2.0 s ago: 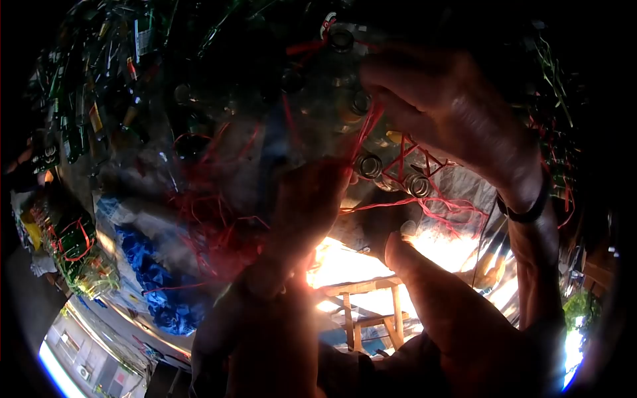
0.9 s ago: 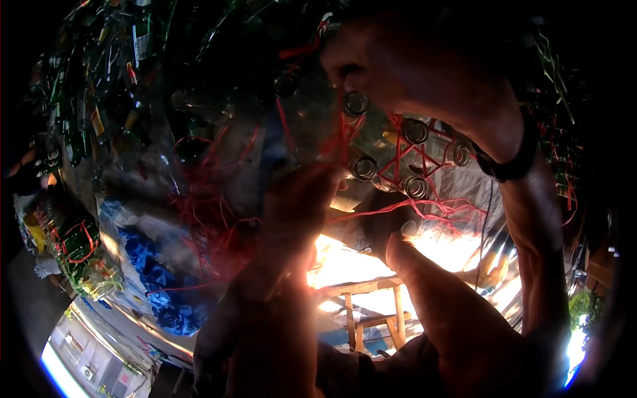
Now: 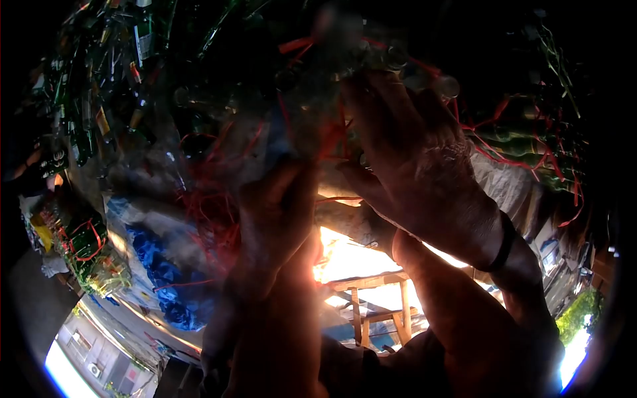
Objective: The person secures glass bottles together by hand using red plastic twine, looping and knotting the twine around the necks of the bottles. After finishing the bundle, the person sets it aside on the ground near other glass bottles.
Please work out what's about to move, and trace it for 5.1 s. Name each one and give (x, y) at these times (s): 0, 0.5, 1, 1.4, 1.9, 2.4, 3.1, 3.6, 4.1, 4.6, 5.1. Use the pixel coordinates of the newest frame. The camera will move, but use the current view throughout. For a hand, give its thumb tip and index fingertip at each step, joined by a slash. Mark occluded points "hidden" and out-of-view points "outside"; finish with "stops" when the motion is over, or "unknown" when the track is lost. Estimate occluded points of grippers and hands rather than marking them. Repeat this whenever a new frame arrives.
bundle of clear glass bottles: (348, 104) (347, 104) (345, 105) (342, 102) (337, 104) (337, 105) (363, 112) (367, 116) (377, 115) (393, 127) (392, 131)
red plastic twine strand: (326, 147) (323, 153) (321, 154) (330, 142) (320, 139) (323, 141) (318, 152) (322, 149) (327, 155) (383, 186) (383, 185)
left hand: (307, 165)/(309, 161) (309, 172)/(311, 169) (302, 172)/(307, 166) (309, 148)/(316, 141) (287, 124)/(302, 121) (288, 132)/(289, 118) (288, 134)/(302, 125) (287, 130)/(300, 122) (290, 153)/(304, 144) (350, 215)/(363, 191) (353, 198)/(361, 186)
right hand: (355, 157)/(348, 86) (361, 147)/(350, 89) (359, 139)/(349, 83) (358, 148)/(347, 87) (355, 149)/(346, 91) (357, 151)/(350, 85) (429, 177)/(449, 134) (443, 157)/(452, 125) (448, 144)/(451, 119) (451, 91)/(444, 59) (489, 117)/(489, 96)

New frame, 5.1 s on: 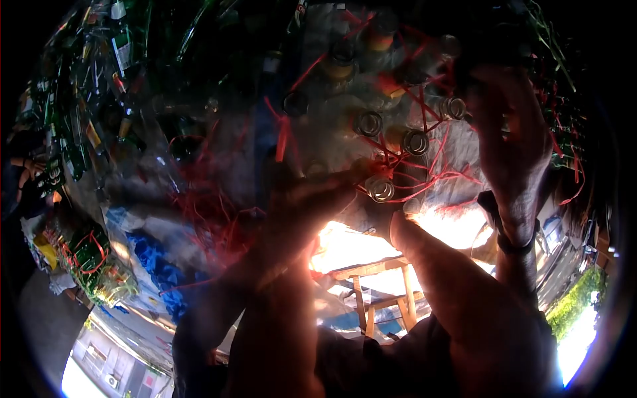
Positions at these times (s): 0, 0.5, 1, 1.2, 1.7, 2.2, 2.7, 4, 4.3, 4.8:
bundle of clear glass bottles: (373, 114) (359, 107) stops
red plastic twine strand: (370, 171) (358, 181) (361, 183) (357, 180) (340, 184) (334, 185) (332, 182) (332, 186) (336, 184) (353, 167)
left hand: (340, 187)/(348, 174) (341, 185)/(352, 171) (352, 186)/(356, 175) (348, 187)/(349, 179) (338, 182)/(331, 181) (339, 167)/(331, 164) (332, 167)/(324, 164) (325, 175)/(329, 172) (327, 175)/(331, 172) (322, 181)/(327, 180)
right hand: (476, 92)/(475, 69) (373, 187)/(372, 162) (375, 206)/(380, 186) (371, 192)/(376, 174) (370, 199)/(346, 182) (366, 182)/(349, 171) (352, 182)/(346, 170) (360, 184)/(341, 174) (367, 177)/(346, 163) (387, 143)/(388, 135)

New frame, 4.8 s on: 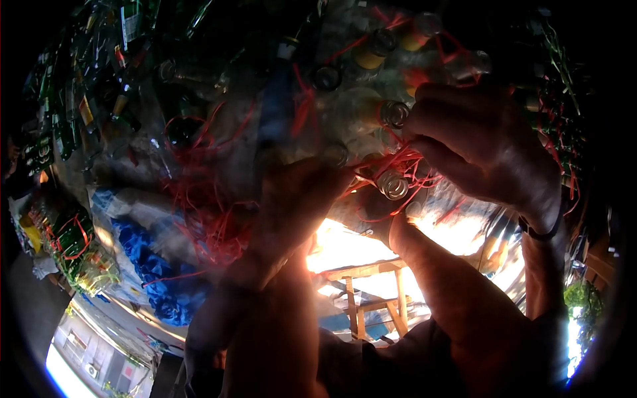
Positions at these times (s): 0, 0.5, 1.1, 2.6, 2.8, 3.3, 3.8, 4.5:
bundle of clear glass bottles: (392, 99) (392, 99) (392, 99) (386, 93) (385, 92) (386, 91) stops
red plastic twine strand: (378, 163) (379, 152) (375, 150) (345, 158) (341, 162) (331, 165) (360, 152) (333, 159)
left hand: (339, 176)/(344, 175) (341, 183)/(345, 179) (340, 176)/(350, 175) (312, 171)/(319, 165) (312, 173)/(317, 174) (307, 179)/(309, 175) (338, 145)/(344, 139) (297, 123)/(303, 111)
right hand: (420, 142)/(425, 134) (421, 112)/(427, 106) (408, 88)/(411, 82) (373, 171)/(372, 98) (373, 160)/(372, 96) (375, 153)/(375, 93) (373, 150)/(378, 95) (369, 152)/(376, 99)

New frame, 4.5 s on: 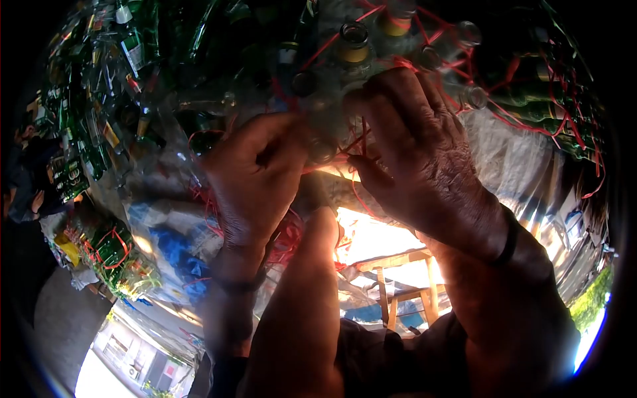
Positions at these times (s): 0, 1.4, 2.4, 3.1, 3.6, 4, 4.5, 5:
bundle of clear glass bottles: (366, 82) (384, 89) (378, 82) (356, 70) stops
red plastic twine strand: (330, 159) (353, 157) (389, 161) (375, 151) (367, 153) stops
left hand: (293, 130)/(295, 118) (311, 153)/(316, 145) (394, 166)/(399, 159) (381, 156)/(379, 145) (373, 148)/(373, 148) (362, 146)/(361, 143) (362, 146)/(361, 141) (371, 147)/(375, 140)
right hand: (366, 148)/(356, 98) (432, 111)/(431, 94) (457, 64)/(433, 26) (397, 144)/(375, 136) (394, 147)/(376, 141) (390, 149)/(380, 144) (397, 157)/(381, 145) (421, 153)/(370, 132)

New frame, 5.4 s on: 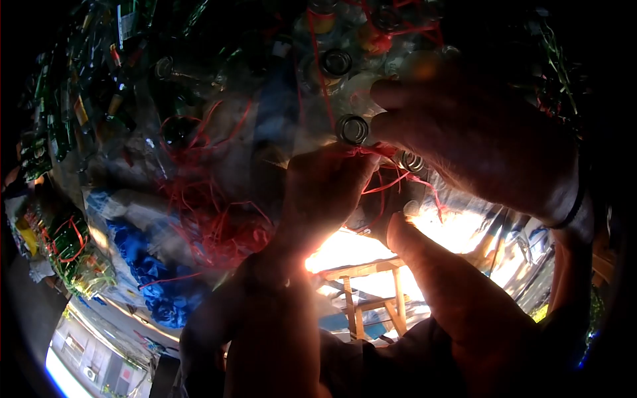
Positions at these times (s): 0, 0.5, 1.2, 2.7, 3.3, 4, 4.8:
red plastic twine strand: (374, 152) (390, 147) (400, 133) (384, 135) (366, 150) (356, 148) (357, 148)
left hand: (368, 151)/(375, 144) (376, 156)/(375, 152) (379, 160)/(378, 161) (367, 160)/(373, 158) (351, 164)/(360, 158) (334, 170)/(342, 164) (332, 162)/(337, 155)
right hand: (438, 154)/(400, 131) (436, 134)/(423, 116) (444, 80)/(452, 79) (403, 50)/(399, 44) (387, 147)/(394, 74) (386, 143)/(391, 74) (390, 132)/(396, 72)

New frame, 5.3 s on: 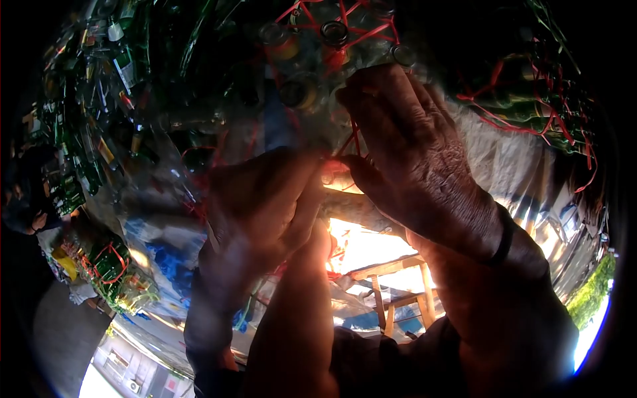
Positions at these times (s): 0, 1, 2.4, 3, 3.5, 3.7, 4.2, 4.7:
bundle of clear glass bottles: (336, 82) (334, 90) (346, 76) (359, 91) (357, 89) stops
red plastic twine strand: (336, 159) (336, 156) (356, 167) (381, 161) (376, 158) (377, 154) (357, 148) (350, 142)
left hand: (310, 159)/(319, 152) (295, 134)/(295, 118) (327, 150)/(335, 146) (371, 163)/(372, 154) (362, 158)/(367, 149) (360, 158)/(365, 148) (354, 144)/(354, 140) (355, 139)/(353, 143)
right hand: (366, 144)/(350, 92) (367, 146)/(348, 92) (424, 136)/(408, 117) (443, 130)/(430, 106) (457, 139)/(430, 92) (422, 139)/(396, 118) (397, 146)/(366, 135) (389, 138)/(359, 133)

